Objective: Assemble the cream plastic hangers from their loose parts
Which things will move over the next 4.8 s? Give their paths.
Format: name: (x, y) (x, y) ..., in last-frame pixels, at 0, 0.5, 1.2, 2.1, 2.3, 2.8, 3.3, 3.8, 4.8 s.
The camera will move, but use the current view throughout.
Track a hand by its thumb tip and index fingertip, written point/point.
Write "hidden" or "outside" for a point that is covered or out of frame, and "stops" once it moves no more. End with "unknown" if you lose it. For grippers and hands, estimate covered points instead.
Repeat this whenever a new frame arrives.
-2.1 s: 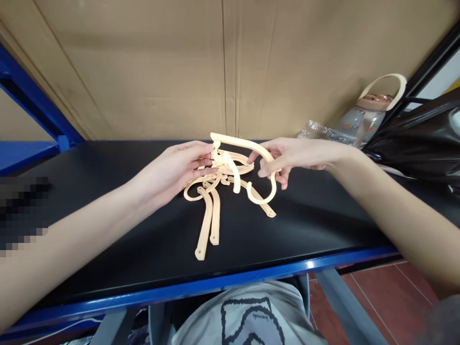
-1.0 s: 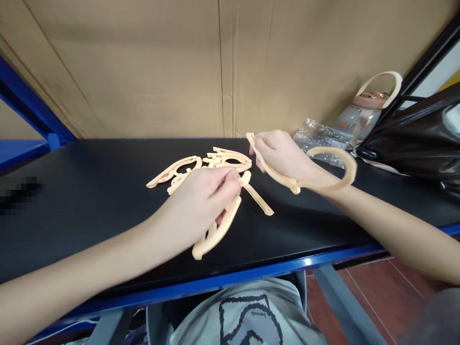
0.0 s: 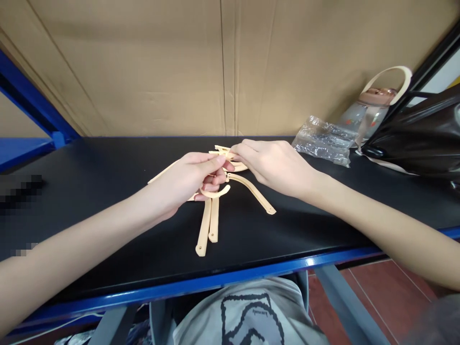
cream plastic hanger hook: (214, 191) (216, 204) (243, 211) stops
cream plastic hanger arm: (229, 153) (280, 183) (277, 188) stops
cream folding plastic hanger: (240, 160) (240, 160) (237, 163) (261, 177) (277, 191) (274, 212) (247, 185) (228, 171) (227, 178)
short cream hanger extension: hidden hidden hidden (227, 176) (225, 191) (224, 191) hidden hidden hidden
left hand: (234, 160)/(230, 174) (235, 174)/(227, 195) (226, 173)/(231, 174) (219, 152)/(214, 161) (226, 161)/(217, 172) (227, 163)/(222, 181) (231, 158)/(227, 165) (237, 172)/(224, 182) (241, 184)/(216, 193)
right hand: (242, 160)/(236, 162) (257, 160)/(257, 168) (245, 161)/(249, 162) (234, 160)/(238, 161) (234, 158)/(236, 156) (240, 164)/(239, 173) (259, 131)/(257, 136) (257, 141)/(241, 146) (248, 158)/(247, 164)

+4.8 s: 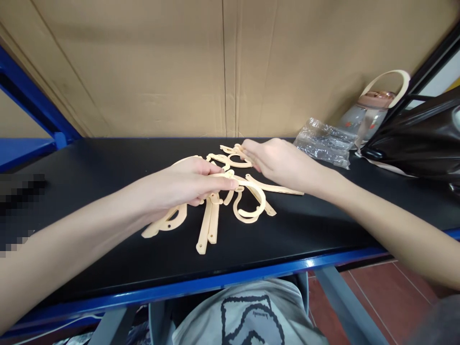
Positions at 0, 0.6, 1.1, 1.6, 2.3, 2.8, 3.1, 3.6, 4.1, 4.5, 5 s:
cream folding plastic hanger: (229, 179) (224, 163) (229, 168) (252, 157) (295, 199) (283, 191) (258, 178) (221, 170) (231, 181) (236, 187) (234, 194)
short cream hanger extension: hidden hidden hidden (213, 190) (235, 215) (230, 217) (227, 218) (222, 220) stops
left hand: (242, 185)/(217, 193) (232, 175)/(232, 175) (229, 176)/(231, 166) (226, 161)/(225, 168) (245, 183)/(236, 195) (269, 199)/(265, 198) (272, 202)/(257, 200) (236, 163)/(227, 179) (236, 162)/(240, 178) (239, 172)/(241, 193) (246, 178)/(246, 193)
right hand: (249, 159)/(248, 165) (242, 160)/(232, 154) (247, 165)/(241, 167) (262, 164)/(261, 166) (249, 164)/(249, 172) (259, 121)/(259, 103) (266, 132)/(254, 107) (256, 137)/(249, 139) (246, 158)/(243, 163) (246, 178)/(247, 186) (259, 157)/(263, 167)

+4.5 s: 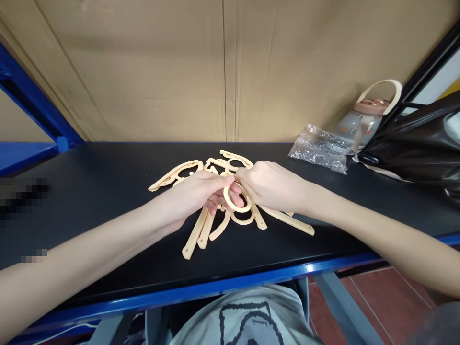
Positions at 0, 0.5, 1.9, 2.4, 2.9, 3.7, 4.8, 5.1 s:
cream folding plastic hanger: (236, 192) (234, 199) (222, 201) hidden hidden hidden hidden hidden
cream folding plastic hanger: (233, 161) (233, 161) (257, 128) (243, 203) (252, 222) (248, 182) (225, 173) (223, 173)
left hand: (239, 177)/(240, 198) (246, 183)/(245, 198) (217, 147)/(218, 154) (225, 166)/(223, 163) (220, 168)/(218, 179) (229, 167)/(228, 174) (231, 174)/(216, 187) (231, 176)/(212, 187)
right hand: (246, 183)/(246, 191) (258, 162)/(262, 172) (273, 131)/(276, 127) (231, 176)/(224, 169) (228, 170)/(227, 170) (268, 134)/(265, 132) (233, 164)/(236, 185) (243, 170)/(231, 168)

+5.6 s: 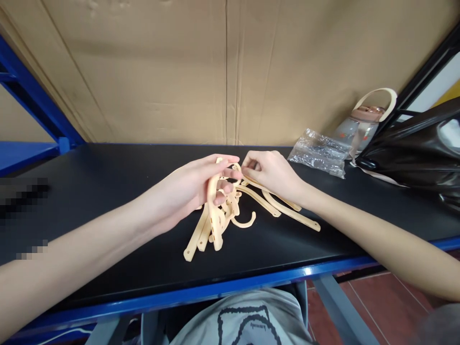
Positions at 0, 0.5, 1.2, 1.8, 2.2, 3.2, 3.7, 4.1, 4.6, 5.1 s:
cream folding plastic hanger: (215, 192) (233, 164) (237, 163) (241, 177) (236, 177) (286, 198) (230, 148) (209, 200) (228, 179) (227, 182)
left hand: (236, 165)/(241, 164) (230, 186)/(244, 151) (226, 161)/(220, 176) (234, 171)/(231, 185) (232, 176)/(206, 185) (244, 178)/(240, 179) (225, 164)/(232, 168) (239, 185)/(237, 183) (233, 179)/(231, 190) (230, 174)/(224, 191)
right hand: (247, 168)/(245, 172) (233, 177)/(229, 153) (236, 156)/(243, 175) (236, 161)/(249, 177) (235, 174)/(235, 176) (267, 138)/(271, 130) (259, 138)/(251, 130) (239, 168)/(228, 161) (245, 173)/(239, 174) (249, 181)/(238, 182)

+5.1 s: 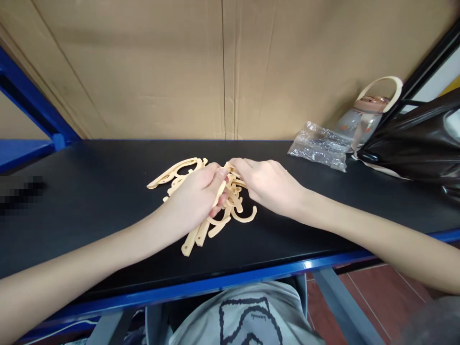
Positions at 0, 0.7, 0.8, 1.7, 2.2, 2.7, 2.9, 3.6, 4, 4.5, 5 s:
cream folding plastic hanger: (226, 177) (248, 166) hidden hidden hidden hidden hidden hidden hidden hidden hidden
cream folding plastic hanger: (173, 172) (171, 172) (173, 173) (227, 172) (241, 170) (268, 201) (278, 208) (284, 185) (239, 177) (222, 182) (222, 177)
left hand: (229, 169)/(223, 186) (171, 171)/(169, 175) (171, 173)/(171, 175) (221, 171)/(221, 172) (222, 157)/(226, 154) (221, 158)/(228, 168) (230, 166)/(235, 181) (227, 167)/(223, 171) (249, 176)/(240, 191) (239, 182)/(228, 193) (233, 179)/(222, 192)
right hand: (248, 176)/(237, 177) (245, 164)/(246, 164) (246, 165)/(246, 167) (241, 134)/(226, 156) (233, 157)/(237, 162) (236, 162)/(232, 155) (239, 169)/(232, 168) (262, 130)/(254, 134) (276, 127)/(276, 105) (238, 172)/(231, 173) (242, 174)/(235, 175)

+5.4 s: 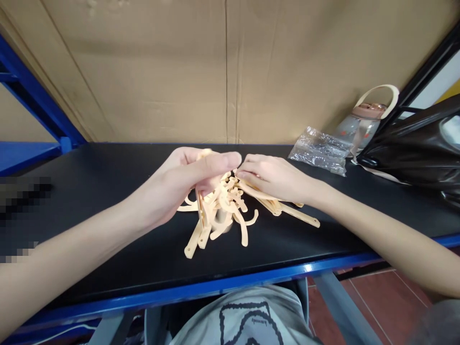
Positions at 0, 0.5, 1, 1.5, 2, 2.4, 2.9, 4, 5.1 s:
cream folding plastic hanger: (206, 187) (218, 171) (240, 160) (305, 190) (252, 158) (242, 144) (234, 168) (259, 144) hidden
cream plastic hanger arm: (195, 235) (195, 235) (195, 235) (195, 235) (195, 235) (195, 235) (195, 235) (195, 235) (163, 201)
cream plastic hanger arm: (206, 231) (206, 231) (206, 231) (206, 231) (206, 231) (206, 231) (206, 231) (206, 231) (172, 203)
left hand: (240, 163)/(200, 189) (213, 172)/(223, 162) (241, 164)/(229, 182) (244, 186)/(234, 209) (250, 171)/(252, 195) (238, 166)/(230, 178) (225, 154)/(222, 173) (230, 174)/(213, 189) (194, 157)/(198, 159)
right hand: (243, 170)/(241, 177) (229, 176)/(225, 177) (246, 160)/(244, 158) (251, 146)/(252, 167) (275, 139)/(284, 133) (272, 143)/(271, 137) (244, 150)/(242, 139) (256, 142)/(260, 156) (256, 164)/(256, 156)

